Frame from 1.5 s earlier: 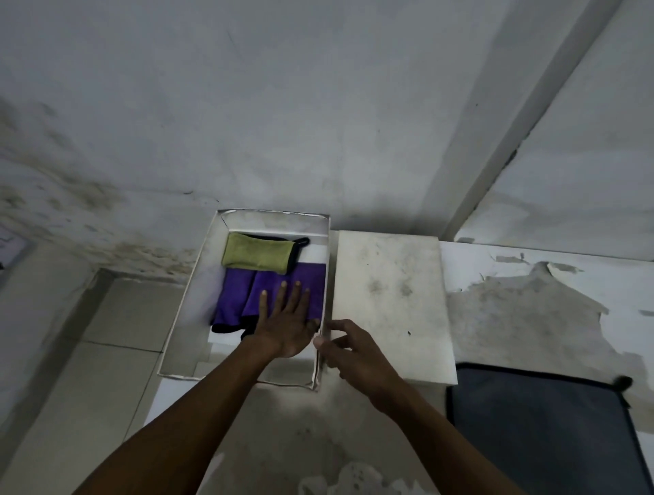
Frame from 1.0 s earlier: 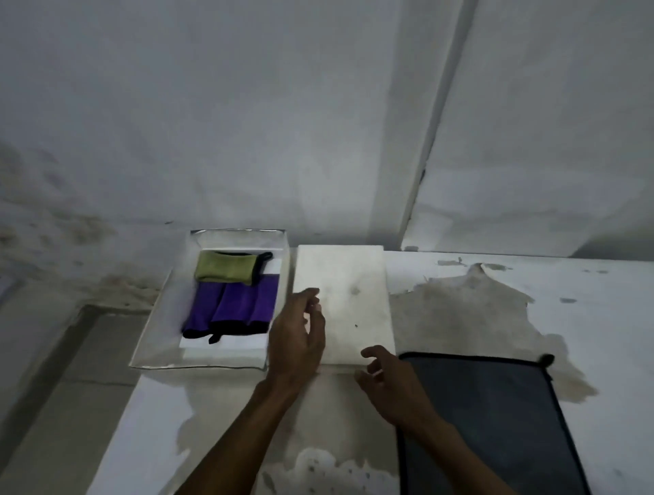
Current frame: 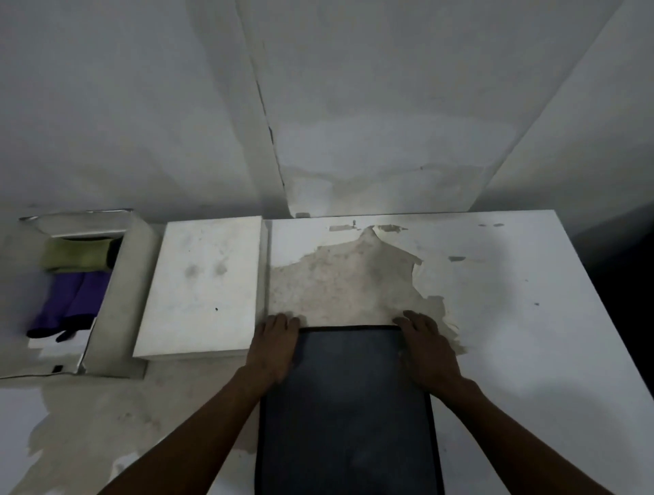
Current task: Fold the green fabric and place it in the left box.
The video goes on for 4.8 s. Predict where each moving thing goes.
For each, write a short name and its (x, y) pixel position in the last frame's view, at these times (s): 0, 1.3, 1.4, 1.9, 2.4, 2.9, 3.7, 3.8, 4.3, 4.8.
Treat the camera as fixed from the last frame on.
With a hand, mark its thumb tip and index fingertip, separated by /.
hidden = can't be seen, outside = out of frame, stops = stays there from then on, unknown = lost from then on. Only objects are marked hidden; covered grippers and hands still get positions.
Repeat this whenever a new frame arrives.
green and grey cloth with black trim: (348, 403) (355, 401) (354, 410) (350, 430) (351, 438) (355, 441) (343, 436) (342, 436) (349, 436) (349, 460)
left hand: (288, 353)/(294, 318) (280, 360)/(283, 357) (274, 380)/(280, 376) (264, 465)/(274, 462) (266, 485)/(274, 484) (306, 433)/(308, 420) (304, 436)/(285, 386) (304, 436)/(285, 386) (277, 401)/(278, 390) (256, 455)/(270, 449)
right hand: (401, 348)/(397, 317) (442, 374)/(436, 369) (445, 396)/(438, 390) (448, 481)/(434, 470) outside/(433, 486) (429, 452)/(405, 425) (373, 446)/(407, 391) (373, 446)/(406, 391) (421, 412)/(418, 397) (450, 475)/(438, 465)

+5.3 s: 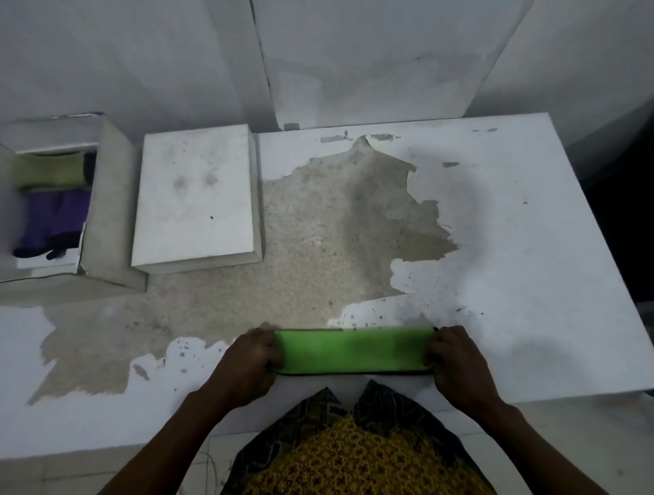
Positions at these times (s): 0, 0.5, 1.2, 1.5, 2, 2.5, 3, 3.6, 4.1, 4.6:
green and grey cloth with black trim: (353, 351) (353, 351) (347, 351) (353, 352) (362, 353) (329, 330) (305, 269) (275, 259) (275, 231) (131, 232)
left hand: (264, 377)/(272, 375) (325, 325)/(327, 314) (304, 343)/(293, 308) (312, 348)/(317, 318) (355, 355)/(353, 344) (361, 296)/(356, 264) (315, 203)/(314, 148) (284, 182)/(262, 137) (268, 168)/(237, 143) (152, 194)/(170, 173)
right hand: (447, 374)/(433, 369) (382, 338)/(379, 318) (388, 343)/(411, 306) (391, 343)/(414, 305) (386, 340)/(414, 297) (380, 292)/(365, 276) (333, 214)/(326, 174) (337, 200)/(309, 179) (271, 231)/(287, 182) (170, 215)/(163, 166)

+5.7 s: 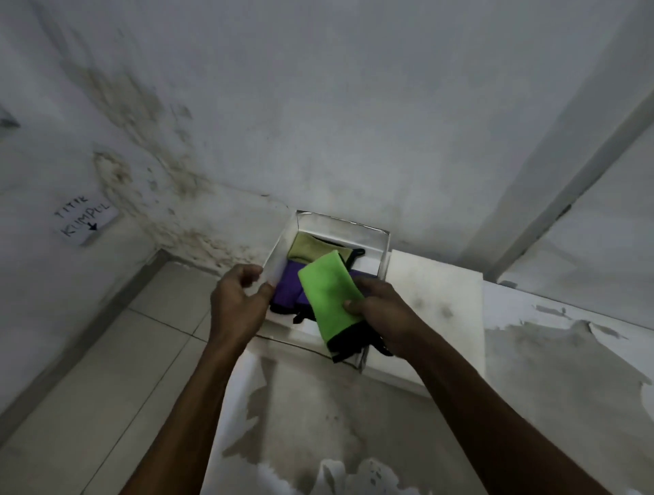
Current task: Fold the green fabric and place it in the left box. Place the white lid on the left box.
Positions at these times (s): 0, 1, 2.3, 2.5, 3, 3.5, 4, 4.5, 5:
green and grey cloth with black trim: (335, 304) (296, 334) (285, 329) (285, 329) (285, 329) (285, 329) (285, 329) hidden hidden
white rectangular box lid: (429, 322) (429, 322) (429, 322) (429, 322) (427, 322) (462, 332) (455, 286) (331, 266) (319, 266)
left hand: (271, 283)/(263, 272) (261, 280)/(256, 283) (339, 271)/(330, 248) (411, 294)/(414, 278) (409, 316)/(381, 300) (444, 312)/(421, 297) (426, 276)/(416, 243) (286, 260)/(289, 274) (271, 244)/(275, 267)
right hand: (347, 306)/(340, 285) (297, 326)/(293, 318) (400, 297)/(383, 283) (452, 314)/(442, 295) (459, 344)/(472, 343) (503, 344)/(510, 360) (503, 311)/(485, 315) (383, 267)/(378, 276) (371, 268)/(378, 278)

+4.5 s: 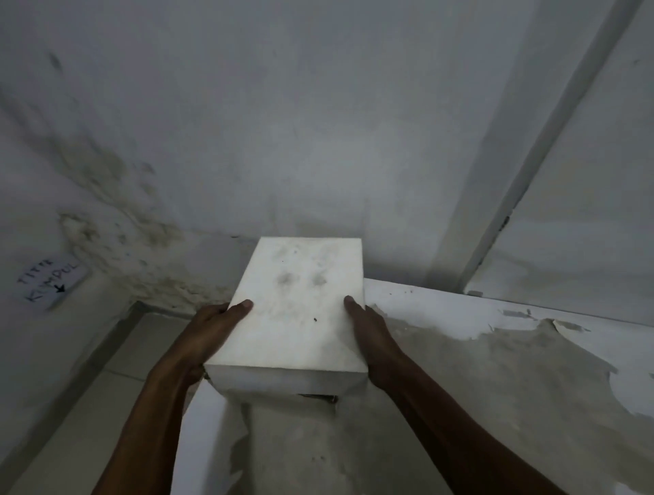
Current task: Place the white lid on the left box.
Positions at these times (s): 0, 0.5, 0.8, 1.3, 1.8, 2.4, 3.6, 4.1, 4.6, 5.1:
white rectangular box lid: (298, 301) (288, 302) (289, 304) (288, 305) (286, 299) (287, 295) (284, 306) (286, 309) (287, 314) (287, 316)
left hand: (252, 302)/(257, 315) (237, 287)/(243, 309) (238, 292)/(235, 314) (239, 292)/(239, 308) (235, 288)/(241, 301) (232, 289)/(238, 302) (229, 294)/(232, 301) (234, 300)/(234, 296) (236, 309)/(235, 304) (235, 311)/(239, 315)
right hand: (347, 296)/(346, 305) (337, 298)/(347, 306) (333, 297)/(340, 304) (338, 300)/(339, 302) (339, 291)/(341, 289) (342, 291)/(345, 284) (343, 303)/(342, 299) (337, 310)/(345, 300) (331, 318)/(344, 299) (329, 320)/(344, 297)

